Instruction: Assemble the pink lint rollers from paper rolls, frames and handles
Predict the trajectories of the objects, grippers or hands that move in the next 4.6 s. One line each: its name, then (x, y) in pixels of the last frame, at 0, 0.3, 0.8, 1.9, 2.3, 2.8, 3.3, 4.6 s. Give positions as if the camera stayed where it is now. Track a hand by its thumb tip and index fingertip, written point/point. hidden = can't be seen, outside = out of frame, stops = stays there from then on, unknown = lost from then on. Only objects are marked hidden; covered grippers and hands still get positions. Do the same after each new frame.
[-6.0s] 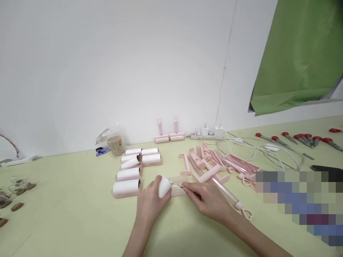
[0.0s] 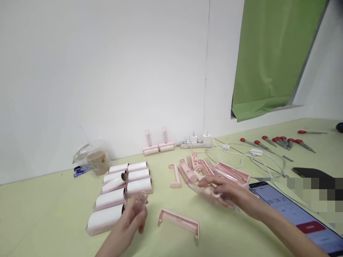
small screwdriver: (204, 203) (209, 203) (222, 204) (167, 133) hidden hidden hidden (200, 189)
white paper roll: (167, 148) (167, 148) (167, 148) (160, 145) (179, 227) (148, 215) (150, 233) (188, 203)
clear roller cover: (167, 151) (167, 151) (167, 151) (161, 147) (187, 232) (182, 228) (177, 223) (177, 223)
pink roller frame: (180, 221) (182, 216) (193, 195) (169, 181) hidden hidden hidden hidden
pink roller frame: (167, 145) (167, 145) (167, 145) (158, 141) (176, 221) (161, 218) (162, 234) (200, 223)
clear handle with pink heart cap: (140, 206) (179, 229) (191, 205) hidden hidden hidden hidden hidden
clear handle with pink heart cap: (165, 136) (165, 136) (165, 136) (166, 129) (182, 196) (198, 220) (185, 225) hidden
left hand: (144, 211)/(149, 202) (171, 234)/(182, 216) (198, 213)/(195, 185) (189, 196)/(184, 176) (175, 241)/(165, 205) (138, 190)/(156, 197) (162, 211)/(156, 201) (196, 191)/(188, 189)
right hand: (214, 187)/(204, 190) (207, 204)/(195, 186) (215, 205)/(219, 200) (165, 134)/(167, 132) (186, 207)/(183, 201) (189, 217)/(182, 207) (191, 196)/(178, 189) (211, 194)/(195, 181)

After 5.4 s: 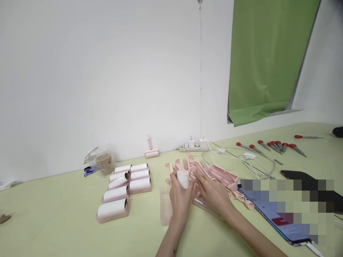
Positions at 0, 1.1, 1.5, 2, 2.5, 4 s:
small screwdriver: (198, 181) (181, 198) (180, 204) (185, 162) hidden (200, 207)
white paper roll: (183, 181) (159, 196) (159, 201) (163, 191) (164, 176) (141, 193)
clear roller cover: (166, 207) (166, 207) (166, 207) (166, 207) (166, 207) (144, 199)
left hand: (191, 179)/(182, 175) (163, 197)/(160, 189) (160, 205)/(158, 197) (168, 195)/(164, 180) (170, 171)/(166, 165) (136, 200)/(146, 184)
right hand: (200, 182)/(194, 172) (179, 197)/(176, 199) (179, 203)/(177, 206) (184, 166)/(183, 164) (166, 190)/(166, 170) (200, 212)/(203, 209)

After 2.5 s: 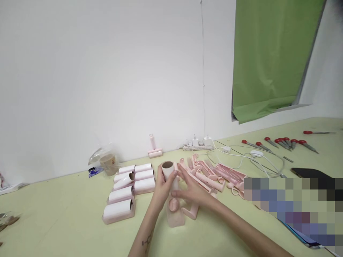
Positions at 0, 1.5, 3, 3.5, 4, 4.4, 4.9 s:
small screwdriver: hidden (207, 207) hidden hidden (175, 189) (202, 162) (186, 182)
white paper roll: (170, 176) (146, 193) (144, 195) stops
clear roller cover: (175, 214) (150, 200) (145, 202) stops
pink roller frame: (193, 210) (194, 210) (170, 202) (162, 215) (182, 201) (194, 191) (184, 192)
clear handle with pink heart cap: hidden (208, 211) (186, 210) (187, 235) (180, 203) (205, 181) (170, 198)
left hand: (176, 171)/(171, 165) (142, 201)/(151, 184) (176, 200)/(173, 196) (162, 212)/(161, 214) unknown
right hand: (172, 190)/(171, 170) (208, 213)/(211, 210) (190, 217)/(186, 216) (199, 233)/(197, 232) (171, 188)/(174, 198) (195, 166)/(191, 168) (190, 185)/(191, 193)

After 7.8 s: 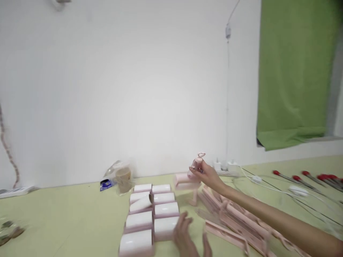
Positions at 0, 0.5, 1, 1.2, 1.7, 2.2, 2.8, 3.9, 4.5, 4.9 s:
small screwdriver: (195, 169) (251, 222) (263, 242) (270, 252) outside outside (271, 250) outside (241, 198) (249, 207)
white paper roll: (187, 183) (229, 240) outside outside outside outside (235, 249) outside (221, 237) (203, 203)
clear roller cover: (187, 186) outside outside outside stops
pink roller frame: (186, 178) (231, 231) outside outside (251, 254) outside outside stops
clear handle with pink heart cap: (197, 165) (262, 220) outside outside outside outside outside stops
left hand: (196, 236)/(185, 221) outside/(195, 233) (174, 225)/(189, 232) (205, 245)/(196, 239) outside outside (235, 224)/(223, 224) outside (225, 237)/(217, 223) (207, 196)/(192, 187)
right hand: (191, 170)/(193, 168) (235, 217)/(237, 218) outside (246, 227)/(244, 221) outside outside (270, 248)/(251, 232) outside (245, 202)/(237, 201) (218, 237)/(210, 235)

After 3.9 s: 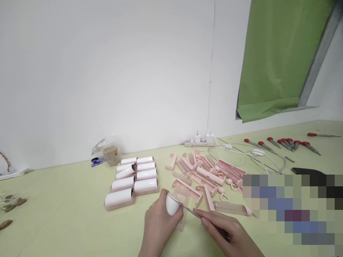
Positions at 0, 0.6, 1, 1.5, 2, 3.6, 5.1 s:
small screwdriver: (206, 221) (192, 157) (200, 164) (207, 171) (214, 195) (222, 172) (192, 190)
white paper roll: (173, 205) (177, 186) (165, 165) (184, 198) (149, 191) (144, 186) (144, 186)
clear roller cover: (181, 200) (181, 200) (181, 200) (162, 199) (153, 198) (145, 192) (145, 192)
pink roller frame: (208, 199) (208, 199) (208, 199) (208, 199) (212, 212) (180, 208) hidden
clear handle with pink heart cap: (232, 208) (232, 208) (232, 208) (232, 208) hidden (220, 168) (174, 194)
left hand: (176, 206)/(172, 203) (181, 186)/(176, 178) (165, 159)/(157, 154) (183, 210)/(178, 188) (145, 200)/(156, 184) (172, 209)/(178, 198) (176, 200)/(179, 197)
right hand: (203, 222)/(192, 209) (194, 160)/(190, 160) (175, 187)/(171, 187) (207, 161)/(200, 155) (210, 193)/(201, 192) (214, 173)/(210, 167) (189, 197)/(184, 184)

